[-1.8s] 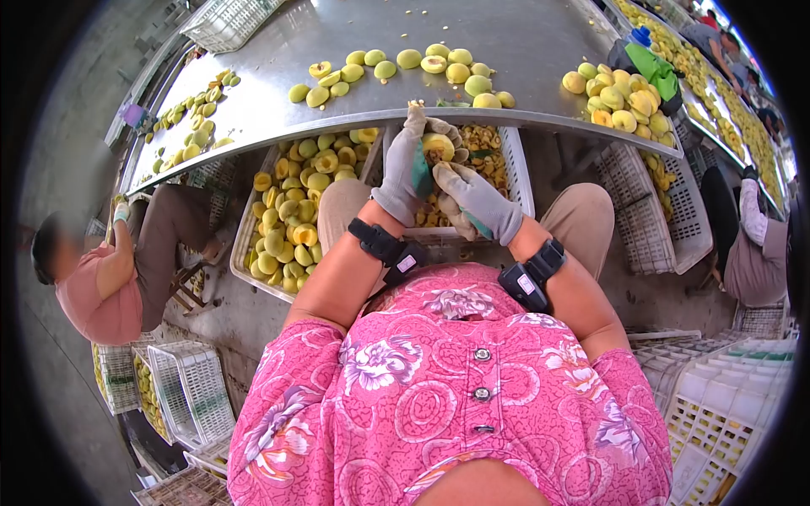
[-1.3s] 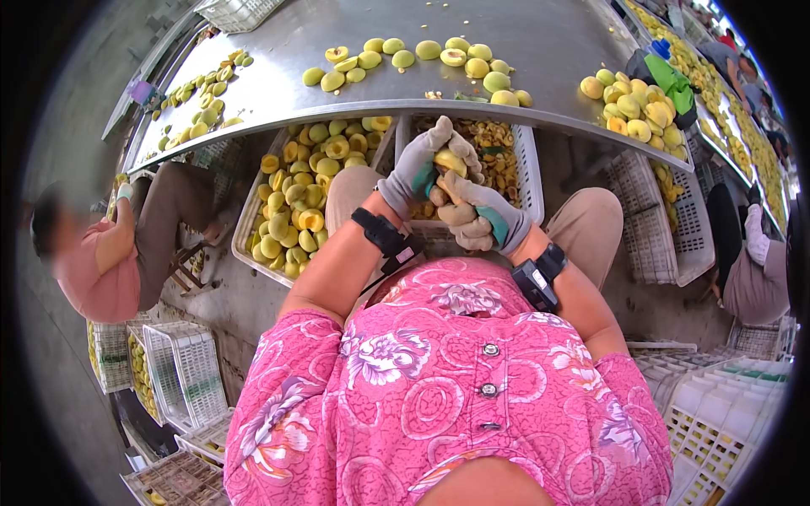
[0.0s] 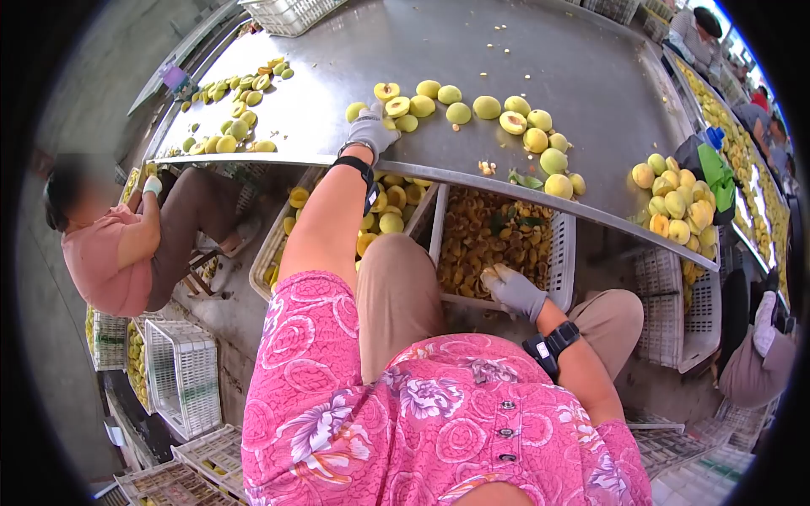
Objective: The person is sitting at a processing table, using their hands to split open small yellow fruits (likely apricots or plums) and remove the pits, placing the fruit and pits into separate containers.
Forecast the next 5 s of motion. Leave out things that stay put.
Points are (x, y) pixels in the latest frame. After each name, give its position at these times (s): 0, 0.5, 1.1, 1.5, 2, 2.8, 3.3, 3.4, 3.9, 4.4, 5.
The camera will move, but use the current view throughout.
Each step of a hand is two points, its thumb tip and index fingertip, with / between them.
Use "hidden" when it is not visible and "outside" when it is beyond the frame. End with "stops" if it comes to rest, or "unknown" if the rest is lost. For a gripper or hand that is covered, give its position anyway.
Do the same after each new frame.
yellow-green peach half: (383, 124) (433, 164) (480, 211) (483, 232) (472, 236) hidden hidden hidden hidden hidden hidden
yellow-green peach half: (558, 187) (558, 187) (558, 187) (558, 187) (558, 187) (558, 187) (540, 190) (536, 191) (511, 195) (526, 226) (531, 239)
left hand: (399, 127)/(381, 108) (404, 144)/(436, 151) (449, 181)/(483, 191) (463, 187)/(495, 212) (448, 188)/(482, 213) (554, 187)/(557, 167) (555, 186)/(551, 160) (551, 176)/(540, 151) (491, 165)/(513, 169) (508, 195)/(530, 203) (523, 205)/(541, 208)
right hand: (484, 273)/(486, 278) (476, 229)/(472, 233) (482, 234)/(481, 224) (481, 256)/(479, 268) (493, 259)/(475, 288) (502, 266)/(501, 277) (517, 270)/(513, 277) (520, 268)/(514, 273) (534, 253)/(526, 257) (527, 247)/(519, 244) (550, 255)/(534, 276)

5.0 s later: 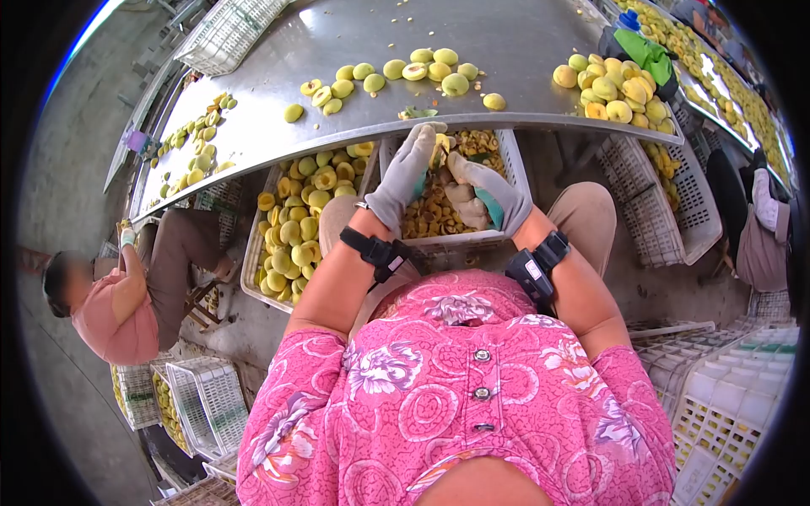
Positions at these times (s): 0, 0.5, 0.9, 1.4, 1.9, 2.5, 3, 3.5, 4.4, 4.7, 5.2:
small pitting knife: hidden hidden hidden hidden hidden (396, 220) (379, 193) (412, 135) (482, 98) hidden hidden
yellow-green peach half: (439, 148) (421, 152) (427, 149) (430, 161) (425, 185) (390, 197) (289, 209) hidden hidden hidden hidden
yellow-green peach half: (454, 85) (454, 85) (454, 85) (454, 85) (454, 85) (454, 85) (454, 85) (454, 85) (450, 87) (445, 106) (437, 116)
left hand: (419, 121)/(444, 122) (404, 132)/(421, 126) (408, 136)/(424, 131) (407, 118)/(439, 144) (421, 145)/(439, 179) (378, 154)/(406, 185) (277, 182)/(297, 181) (271, 207)/(255, 198) (448, 72)/(448, 65) (448, 100)/(446, 81) (422, 100)/(436, 90)
right hand: (455, 151)/(449, 176) (444, 160)/(439, 172) (432, 164)/(428, 174) (430, 172)/(428, 195) (424, 192)/(422, 221) (402, 199)/(394, 228) (384, 175)/(378, 203) (416, 139)/(420, 161) (481, 104)/(475, 118) (457, 116)/(452, 131) (450, 122)/(440, 135)

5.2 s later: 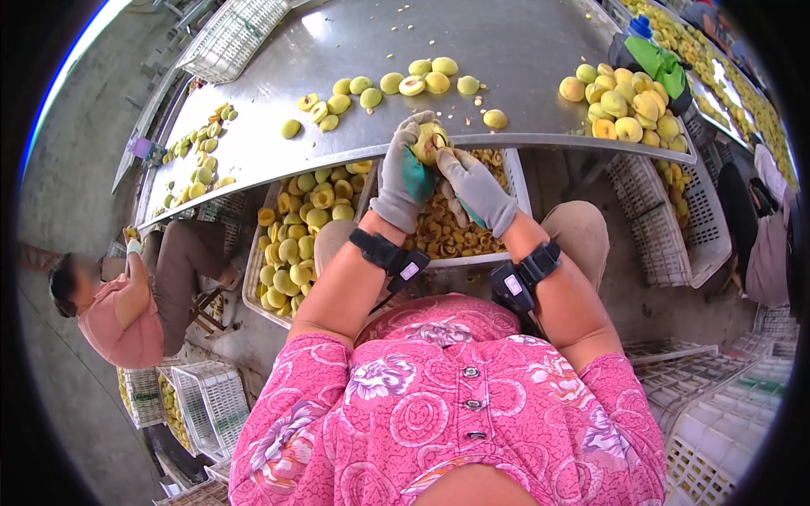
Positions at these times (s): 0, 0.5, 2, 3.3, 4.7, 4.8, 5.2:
yellow-green peach half: (429, 142) (429, 147) (396, 186) hidden hidden hidden hidden
yellow-green peach half: (371, 97) (371, 97) (371, 97) (370, 96) (414, 149) (412, 153) (413, 168)
left hand: (413, 124)/(428, 112) (415, 134)/(424, 121) (365, 144)/(395, 173) (385, 98)/(374, 87) (398, 138)/(415, 128) (394, 134)/(414, 130) (378, 127)/(412, 151)
right hand: (441, 150)/(432, 162) (435, 157)/(428, 169) (402, 193)/(396, 223) (415, 221)/(426, 220) (418, 158)/(412, 164) (417, 161)/(414, 166) (410, 175)/(410, 197)

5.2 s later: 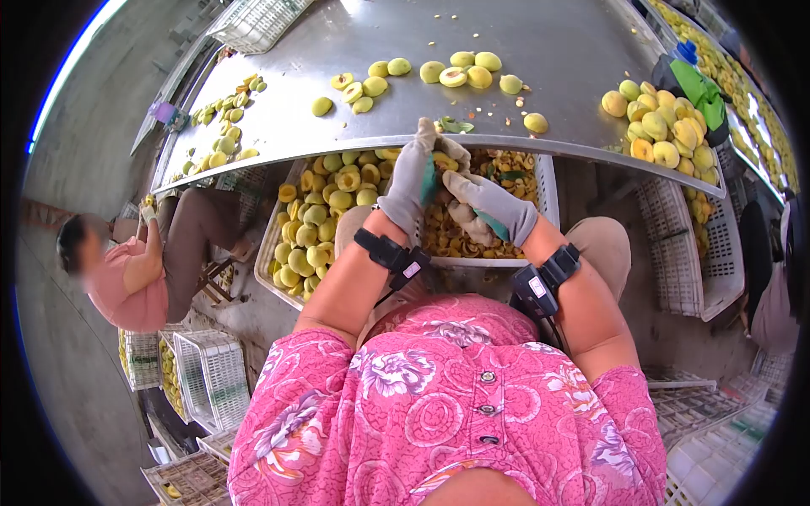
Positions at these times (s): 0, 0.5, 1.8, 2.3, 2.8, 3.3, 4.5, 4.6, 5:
small pitting knife: hidden (434, 192) hidden hidden hidden hidden (425, 199) (421, 197) (415, 189)
yellow-green peach half: (444, 161) (418, 170) hidden hidden hidden hidden hidden hidden hidden
yellow peach half: (352, 91) (352, 91) (346, 91) (366, 95) (434, 137) (445, 149) hidden hidden hidden
left hand: (413, 115)/(447, 143) (395, 130)/(422, 159) (335, 90)/(323, 88) (367, 96)/(361, 88) (436, 125)/(443, 114) (424, 115)/(451, 123) (306, 193)/(298, 186) (294, 156)/(289, 151) (331, 106)/(317, 96)
right hand: (443, 168)/(441, 191) (439, 172)/(427, 205) (425, 197)/(433, 219) (425, 185)/(428, 202) (449, 156)/(446, 168) (448, 164)/(445, 172) (429, 191)/(432, 222) (427, 190)/(430, 220) (421, 187)/(425, 211)

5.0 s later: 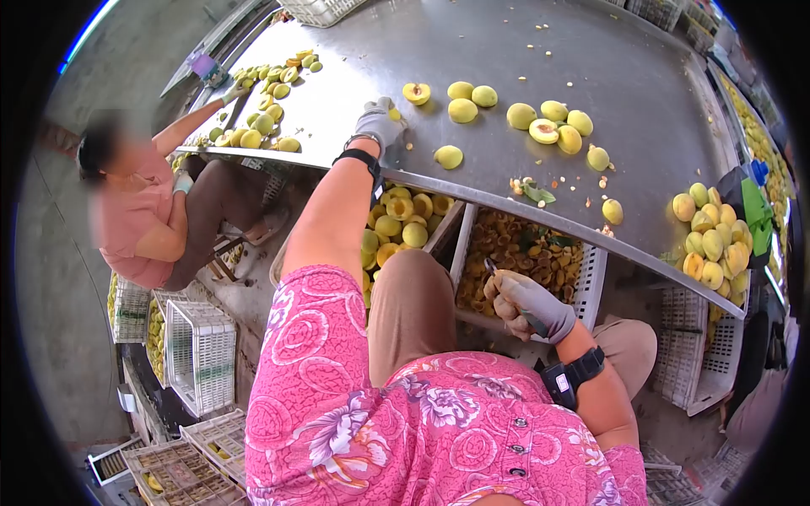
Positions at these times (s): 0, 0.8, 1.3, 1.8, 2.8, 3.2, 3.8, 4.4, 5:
yellow-green peach half: (391, 114) (521, 222) (535, 242) (526, 254) (438, 221) hidden hidden hidden hidden
yellow-green peach half: (462, 110) (462, 110) (462, 110) (462, 110) (462, 110) (462, 110) (469, 118) (520, 196) (535, 235)
left hand: (405, 121)/(390, 103) (524, 215)/(530, 196) (525, 215)/(543, 213) (518, 202)/(536, 235) (421, 183)/(441, 201) (381, 198)/(372, 185) (482, 127)/(469, 104) (507, 169)/(518, 173) (524, 199)/(545, 212)
right hand: (502, 272)/(495, 294) (538, 259)/(527, 265) (538, 257)/(528, 243) (528, 273)/(516, 286) (513, 273)/(498, 297) (516, 322)/(523, 314) (505, 291)/(511, 287) (540, 252)/(531, 255) (541, 263)/(528, 258)

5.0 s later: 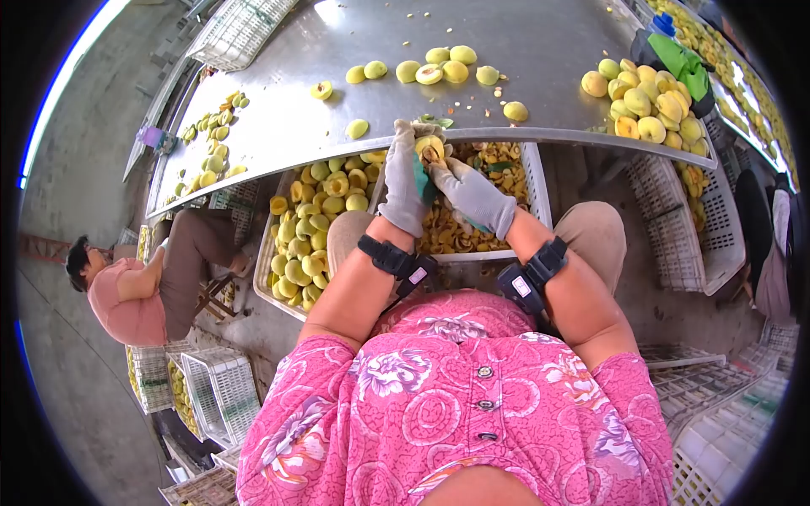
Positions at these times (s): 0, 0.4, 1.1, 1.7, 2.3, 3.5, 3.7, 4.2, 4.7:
small pitting knife: hidden hidden (432, 196) (501, 125) (538, 122) hidden hidden hidden (439, 211)
yellow-green peach half: (430, 151) (429, 167) hidden hidden hidden hidden hidden hidden hidden
yellow peach half: (429, 73) (429, 73) (429, 73) (424, 71) (431, 93) (442, 151) (446, 149) (442, 162) (442, 183)
left hand: (399, 122)/(427, 127) (406, 123)/(434, 151) (310, 168)/(318, 168) (408, 71)/(398, 54) (437, 90)/(432, 82) (418, 130)/(437, 130) (417, 126)/(439, 127) (413, 121)/(448, 144) (411, 140)/(444, 172)
right hand: (430, 163)/(426, 169) (427, 180)/(427, 203) (431, 191)/(437, 213) (511, 123)/(487, 143) (550, 117)/(520, 128) (447, 168)/(444, 167) (449, 164)/(444, 164) (441, 178)/(440, 194) (438, 189)/(432, 221)

